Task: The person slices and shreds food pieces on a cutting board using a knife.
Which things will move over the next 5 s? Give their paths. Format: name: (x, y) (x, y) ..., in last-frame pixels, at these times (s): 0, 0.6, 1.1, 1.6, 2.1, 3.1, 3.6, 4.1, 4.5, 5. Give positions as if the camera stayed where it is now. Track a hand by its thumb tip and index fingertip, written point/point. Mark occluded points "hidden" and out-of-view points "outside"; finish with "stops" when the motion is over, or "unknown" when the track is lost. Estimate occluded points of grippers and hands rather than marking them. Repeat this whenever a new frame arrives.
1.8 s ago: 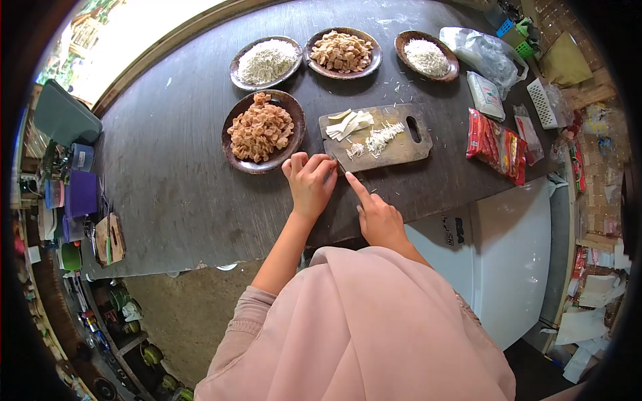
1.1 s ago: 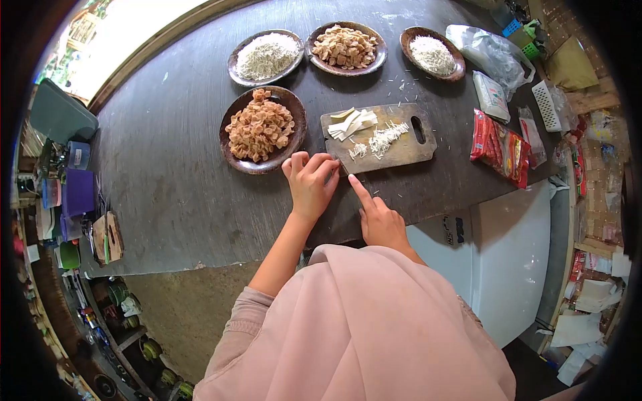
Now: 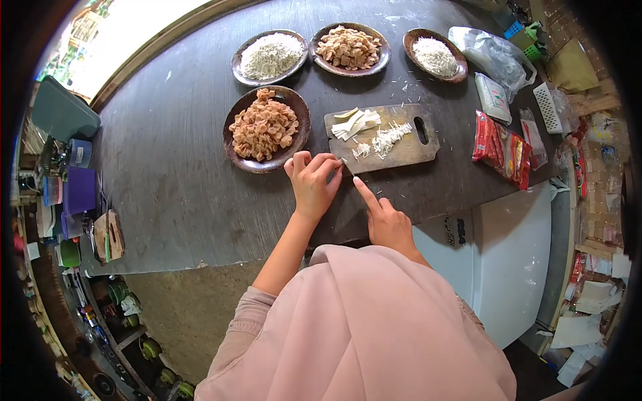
dark-bladed kitchen knife: (352, 174) (359, 162) (350, 170) (349, 170) (347, 168) (353, 172) (355, 175) (354, 174) (352, 172) (346, 166)

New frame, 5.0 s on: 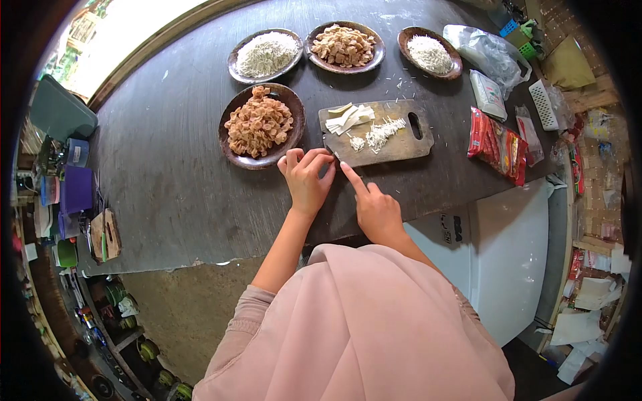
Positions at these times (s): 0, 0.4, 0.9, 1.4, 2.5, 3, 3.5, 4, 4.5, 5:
dark-bladed kitchen knife: (340, 161) (356, 164) (344, 167) (340, 162) (340, 166) (343, 166) (345, 167) (341, 166) (345, 157) (343, 166)
right hand: (364, 203)/(346, 166) (369, 204)/(359, 167) (361, 208)/(351, 170) (361, 204)/(347, 166) (359, 209)/(344, 170) (361, 206)/(350, 169) (360, 208)/(353, 171) (360, 208)/(347, 170) (360, 199)/(350, 161) (357, 207)/(349, 168)

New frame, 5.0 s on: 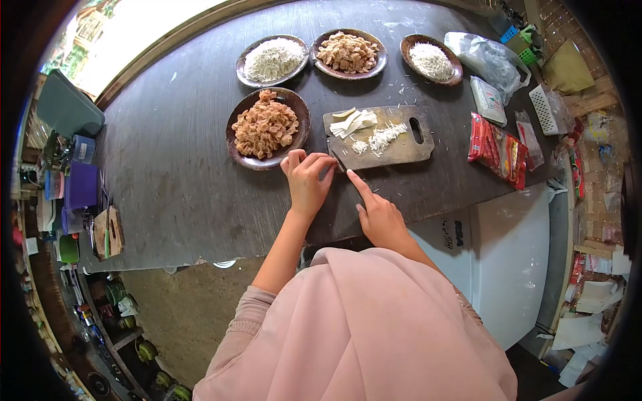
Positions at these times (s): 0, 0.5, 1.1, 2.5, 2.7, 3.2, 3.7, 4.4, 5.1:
left hand: (332, 168)/(332, 163) (332, 167)/(332, 164) (331, 170)/(332, 165) (334, 163)/(332, 157) (334, 164)/(331, 156) (334, 163)/(327, 148) (333, 164)/(330, 153) (333, 164)/(330, 158) (333, 164)/(331, 158)

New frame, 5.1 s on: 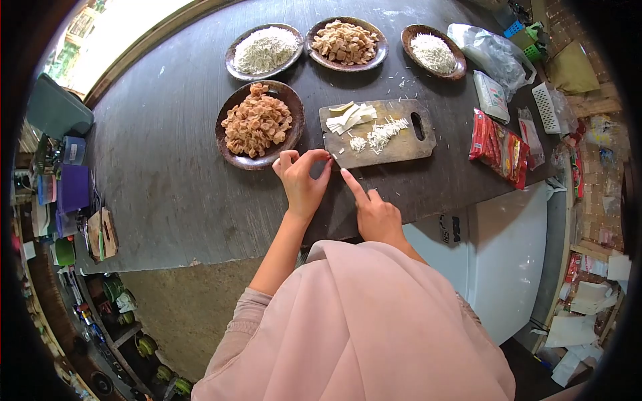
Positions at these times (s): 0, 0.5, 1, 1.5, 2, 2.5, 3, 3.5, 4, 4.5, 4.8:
dark-bladed kitchen knife: (340, 167) (349, 165) (337, 162) (343, 167) (369, 157) (424, 158) (428, 153) (431, 149) stops
left hand: (329, 163)/(327, 157) (330, 162)/(326, 158) (327, 164)/(325, 159) (329, 163)/(328, 158) (339, 159)/(336, 154) (346, 127)/(341, 118) (353, 115)/(347, 107) (346, 115)/(344, 114) (366, 118)/(364, 114) (371, 114)/(370, 109) (370, 112)/(370, 110)
right hand: (363, 209)/(345, 171) (364, 206)/(355, 168) (360, 207)/(342, 168) (363, 209)/(348, 171) (381, 197)/(377, 158) (427, 187)/(436, 146) unknown

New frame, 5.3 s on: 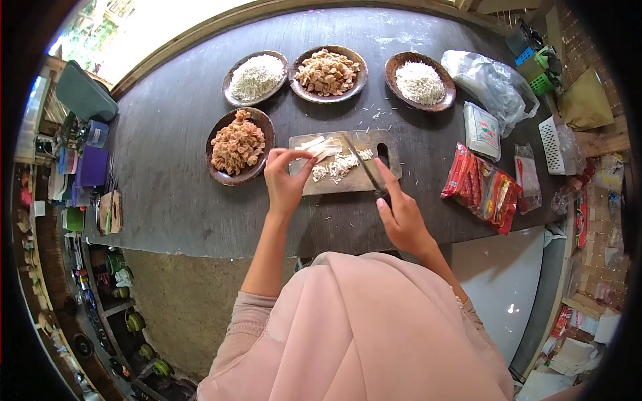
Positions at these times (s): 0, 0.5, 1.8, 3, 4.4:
dark-bladed kitchen knife: (368, 172) (347, 142) (390, 140) (336, 203) (338, 196)
long pale food strip: (323, 154) (326, 182) (334, 174) (279, 183) (313, 183)
left hand: (317, 163)/(313, 159) (322, 189)/(320, 187) (320, 180)/(320, 178) (268, 192)/(267, 187) (313, 186)/(310, 180)
right hand: (378, 202)/(384, 161) (331, 188)/(348, 128) (357, 165)/(393, 132) (343, 215)/(349, 196) (349, 217)/(341, 187)

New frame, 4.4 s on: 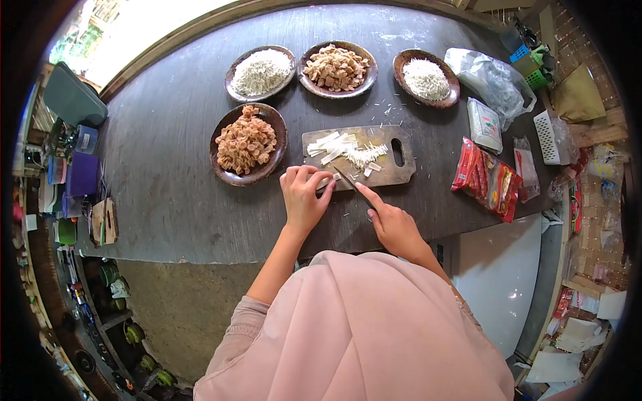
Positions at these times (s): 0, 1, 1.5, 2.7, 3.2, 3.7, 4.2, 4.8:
dark-bladed kitchen knife: (358, 191) (348, 183) (353, 182) (345, 182) (351, 191) stops
right hand: (370, 213)/(361, 182) (363, 216)/(354, 185) (365, 215)/(358, 184) (362, 220)/(349, 185) (369, 228)/(356, 194) (362, 218)/(352, 188) stops

